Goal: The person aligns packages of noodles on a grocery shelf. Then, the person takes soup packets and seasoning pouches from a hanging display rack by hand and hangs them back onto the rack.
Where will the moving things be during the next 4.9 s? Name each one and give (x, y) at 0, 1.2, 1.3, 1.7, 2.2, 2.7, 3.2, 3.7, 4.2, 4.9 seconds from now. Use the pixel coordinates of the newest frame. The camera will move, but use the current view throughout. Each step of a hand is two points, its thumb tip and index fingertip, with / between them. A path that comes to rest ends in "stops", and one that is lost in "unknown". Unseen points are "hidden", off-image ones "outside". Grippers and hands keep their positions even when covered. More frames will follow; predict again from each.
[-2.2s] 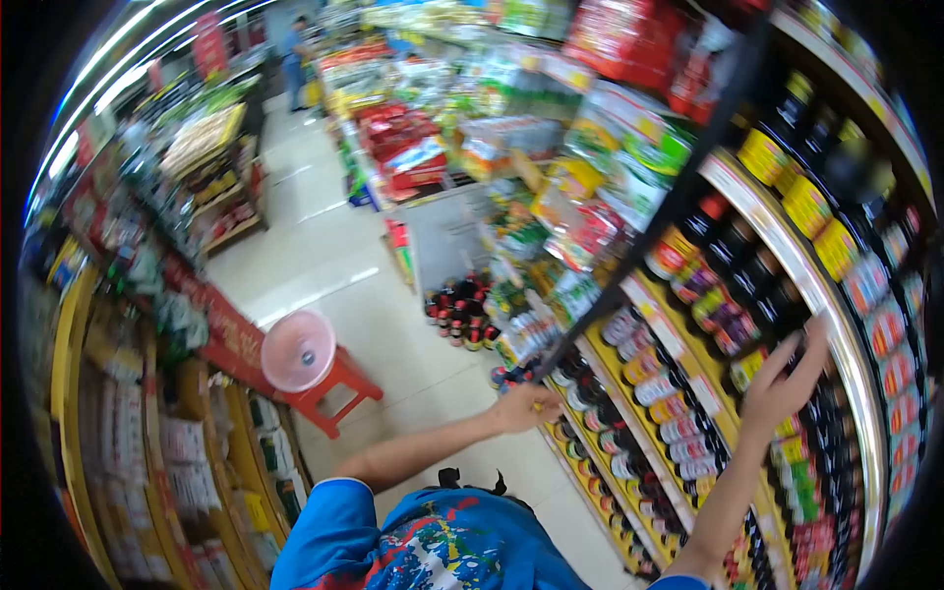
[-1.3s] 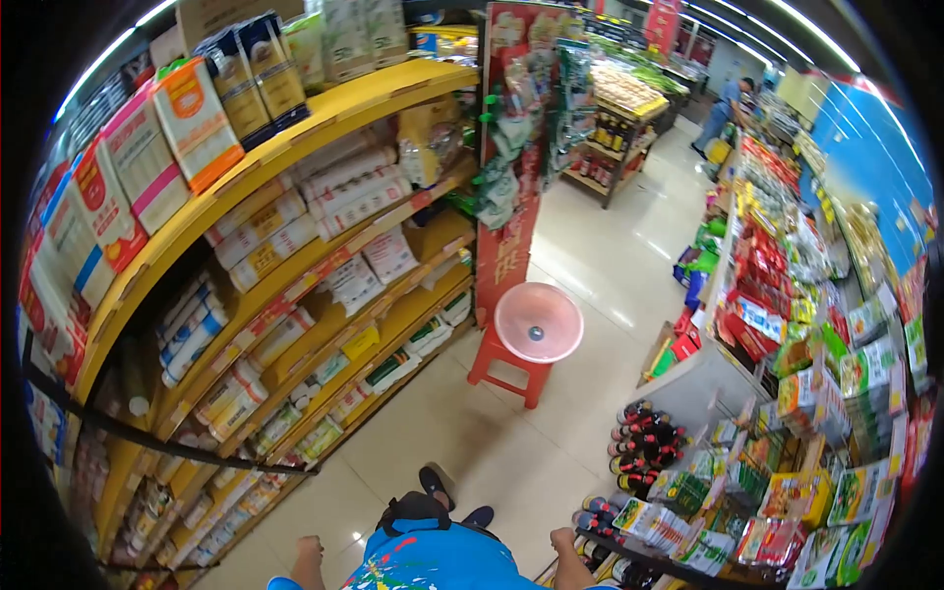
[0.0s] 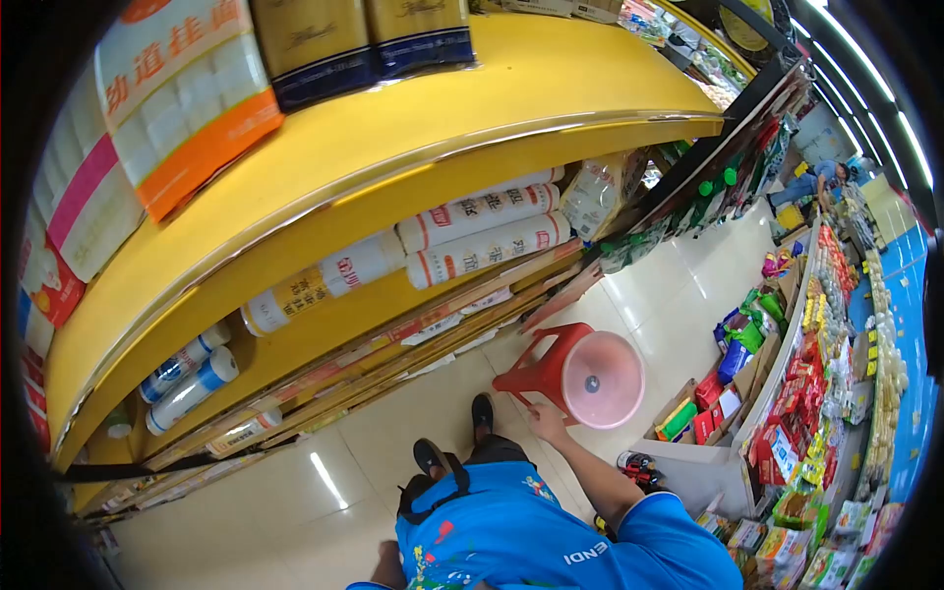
white noodle roll with red trim: (488, 251) (488, 251) (488, 251) (488, 251) (488, 251) (491, 258) (486, 257) (485, 262) (510, 250) (510, 250)
white noodle roll with red trim: (479, 214) (479, 214) (479, 214) (478, 207) (478, 217) (494, 213) (492, 212) (478, 225) (499, 217) (499, 217)
left hand: (391, 539)/(390, 546) (650, 425)/(625, 384) (677, 385)/(651, 336) (500, 266)/(513, 226) (461, 225)/(443, 181) (450, 224)/(440, 180) (482, 271)/(467, 223) (479, 287)/(464, 235) stops
right hand: (533, 416)/(530, 411) (573, 266)/(564, 250) (571, 251)/(563, 236) (538, 194)/(527, 165) (520, 186)/(498, 157) (518, 259)/(525, 220) (510, 270)/(522, 226) (481, 213)/(496, 164) (586, 223)/(641, 195) (568, 193)/(587, 154)

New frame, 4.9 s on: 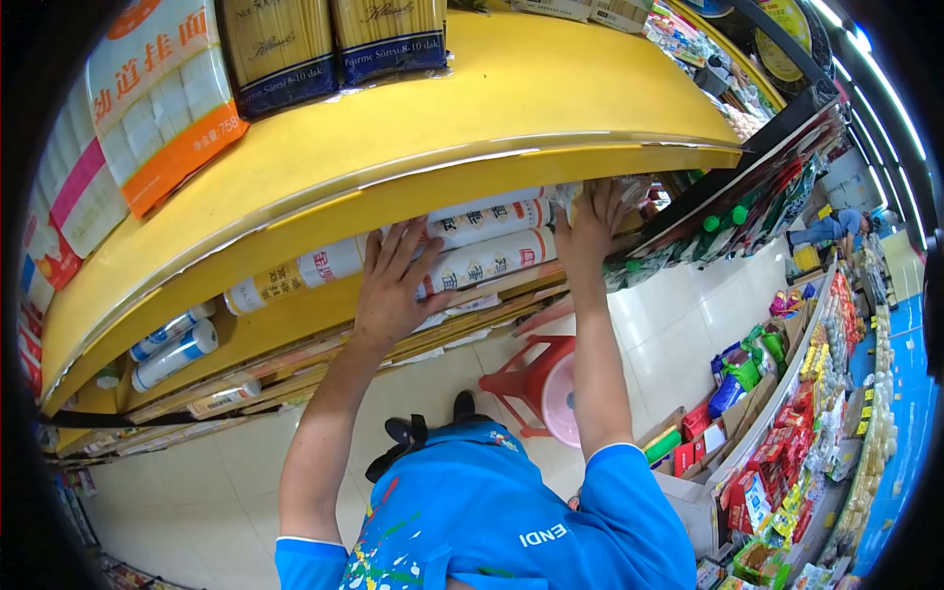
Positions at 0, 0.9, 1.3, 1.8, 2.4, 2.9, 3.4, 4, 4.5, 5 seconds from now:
yellow noodle bag: (602, 199) (589, 208) (600, 205) (622, 190) (614, 201) (614, 201) (614, 201) (614, 201) hidden hidden
left hand: (449, 298)/(439, 244) (448, 294)/(439, 241) (448, 297)/(440, 245) (446, 290)/(438, 240) (449, 284)/(450, 245) (485, 292)/(485, 256) (549, 462)/(526, 454) (531, 518)/(507, 525) (621, 404)/(601, 403) (779, 251)/(761, 222)
right hand: (561, 209)/(585, 171) (568, 168)/(577, 146) (553, 163)/(566, 134) (592, 229)/(601, 206) (600, 480)/(605, 469) (627, 463)/(631, 450) (700, 361)/(699, 350) (775, 265)/(767, 258) (787, 227)/(780, 222) (794, 227)/(788, 221)

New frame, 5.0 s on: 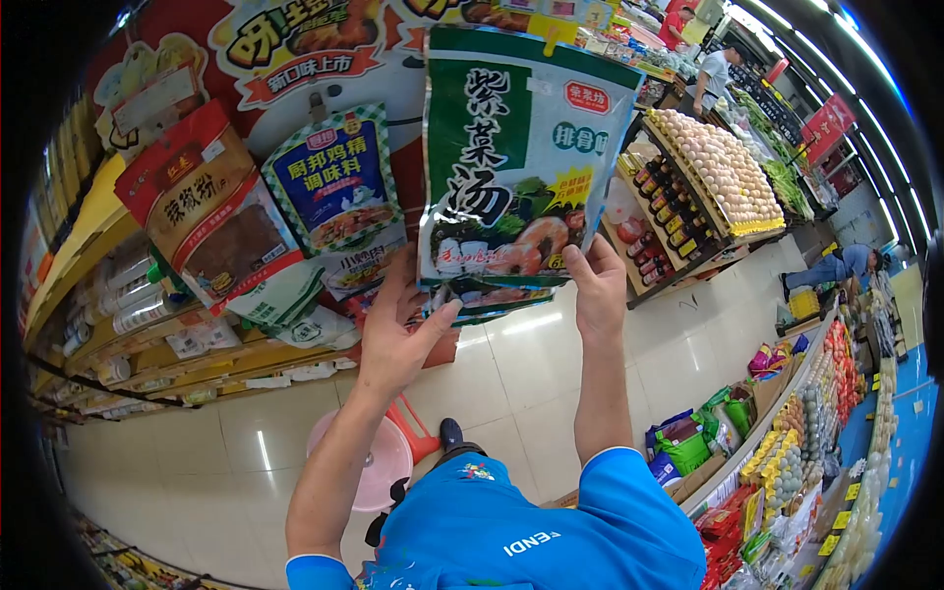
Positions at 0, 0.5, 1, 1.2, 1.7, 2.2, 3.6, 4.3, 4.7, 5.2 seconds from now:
green seaweed soup packet: (519, 159) (523, 169) (528, 173) (528, 175) (530, 163) (534, 209) (427, 378) (427, 382) (423, 380) (420, 405)
green seaweed soup packet: (494, 295) (494, 295) (494, 295) (494, 295) (494, 295) (494, 295) (512, 214) (518, 222) (515, 223) (471, 300)
left hand: (452, 307)/(411, 249) (474, 288)/(466, 273) (483, 293)/(479, 290) (484, 294)/(480, 290) (483, 286)/(481, 280) (499, 330)/(492, 327) (419, 407)/(416, 390) (416, 413)/(414, 392) (412, 414)/(410, 390) (399, 426)/(397, 395)
right hand: (569, 246)/(567, 235) (568, 255)/(566, 226) (607, 152)/(597, 137) (613, 112)/(602, 103) (617, 74)/(604, 69) (619, 115)/(610, 107) (547, 239)/(560, 211) (559, 237)/(564, 217) (563, 241)/(572, 214) (515, 338)/(523, 305)

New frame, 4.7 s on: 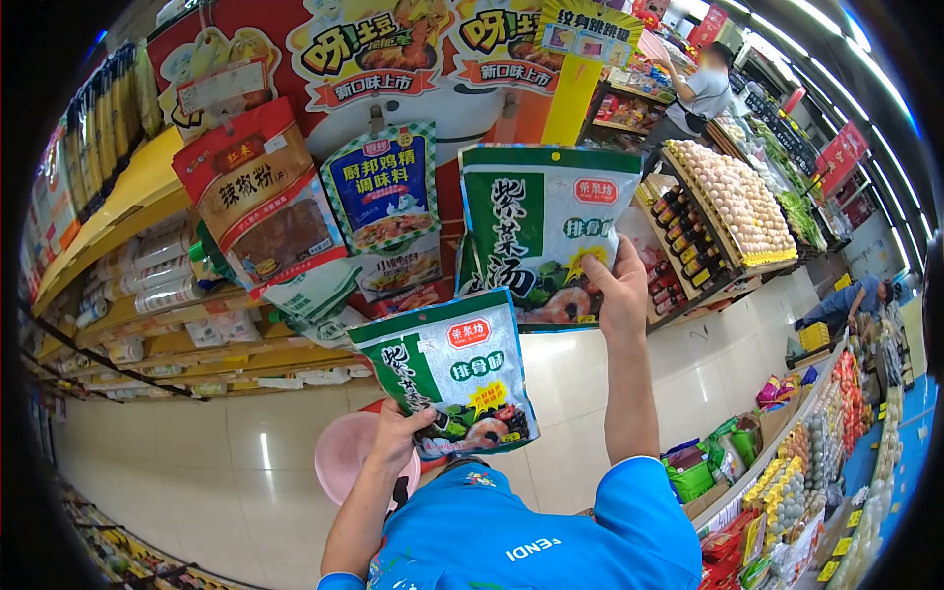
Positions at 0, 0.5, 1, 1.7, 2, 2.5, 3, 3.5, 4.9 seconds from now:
green seaweed soup packet: (448, 378) (444, 401) (465, 432) (445, 425) (422, 430) (379, 454) (365, 457) (365, 459) (353, 473)
green seaweed soup packet: (543, 239) (498, 308) (478, 337) (440, 347) (421, 354) (374, 378) (358, 382) (357, 384) (294, 431)
green seaweed soup packet: (465, 270) (465, 270) (465, 270) (465, 270) (465, 270) (524, 252) (521, 252) (535, 252) (420, 405)
left hand: (434, 411)/(433, 390) (420, 422)/(420, 394) (436, 450)/(430, 391) (416, 441)/(418, 407) (396, 448)/(399, 412) (372, 463)/(364, 420) (360, 475)/(347, 427) (356, 479)/(348, 432) (347, 489)/(346, 476)
right hand: (585, 257)/(593, 234) (538, 343)/(545, 314) (517, 364)/(523, 341) (520, 350)/(512, 337) (556, 327)/(549, 316) (543, 298)/(564, 272) (536, 300)/(549, 284) (560, 295)/(563, 274) (470, 406)/(467, 397)

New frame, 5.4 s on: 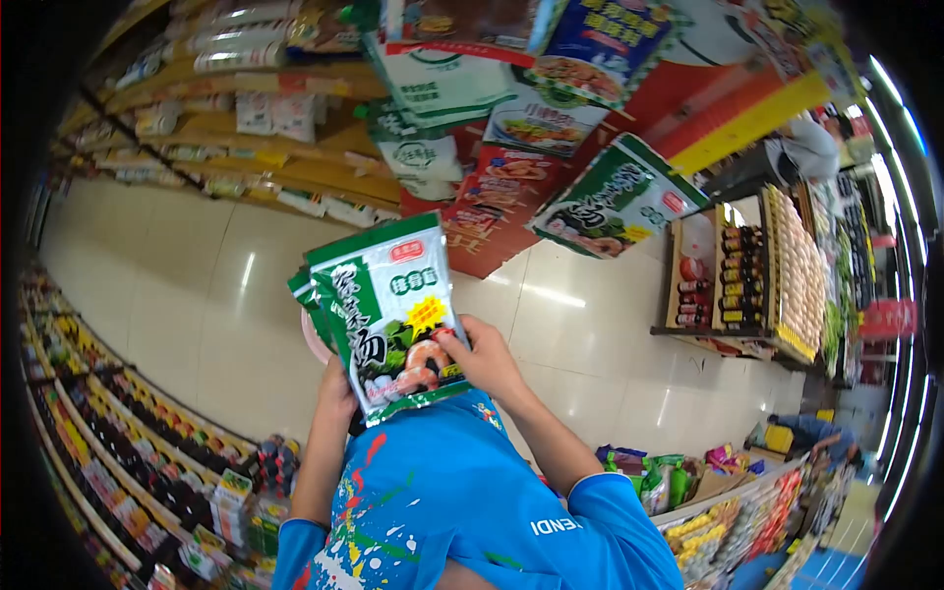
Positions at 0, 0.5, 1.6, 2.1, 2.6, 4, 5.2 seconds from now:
green seaweed soup packet: (389, 317) (375, 359) hidden (390, 305) (412, 310) hidden hidden
green seaweed soup packet: (617, 199) (617, 199) (617, 199) (644, 206) (667, 220) (454, 314) hidden
left hand: (344, 339)/(366, 333) (319, 367)/(362, 342) unknown
right hand: (439, 336)/(440, 330) (421, 386)/(431, 371) (622, 239)/(658, 232) (611, 240)/(644, 232) (627, 250)/(643, 241) (467, 344)/(481, 317) (610, 256)/(613, 244)

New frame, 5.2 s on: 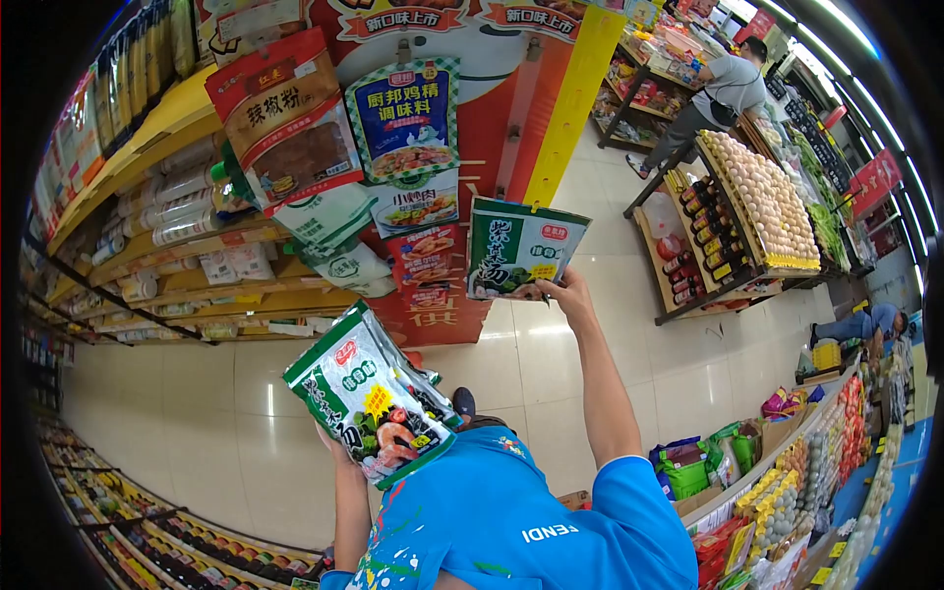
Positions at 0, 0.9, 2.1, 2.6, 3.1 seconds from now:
green seaweed soup packet: (522, 251) (466, 286) hidden hidden hidden
green seaweed soup packet: hidden (552, 242) (552, 242) (511, 254) (504, 256)
right hand: (539, 283)/(540, 271) (523, 295)/(513, 280) (530, 277)/(559, 258) (519, 283)/(545, 254) (512, 284)/(523, 261)

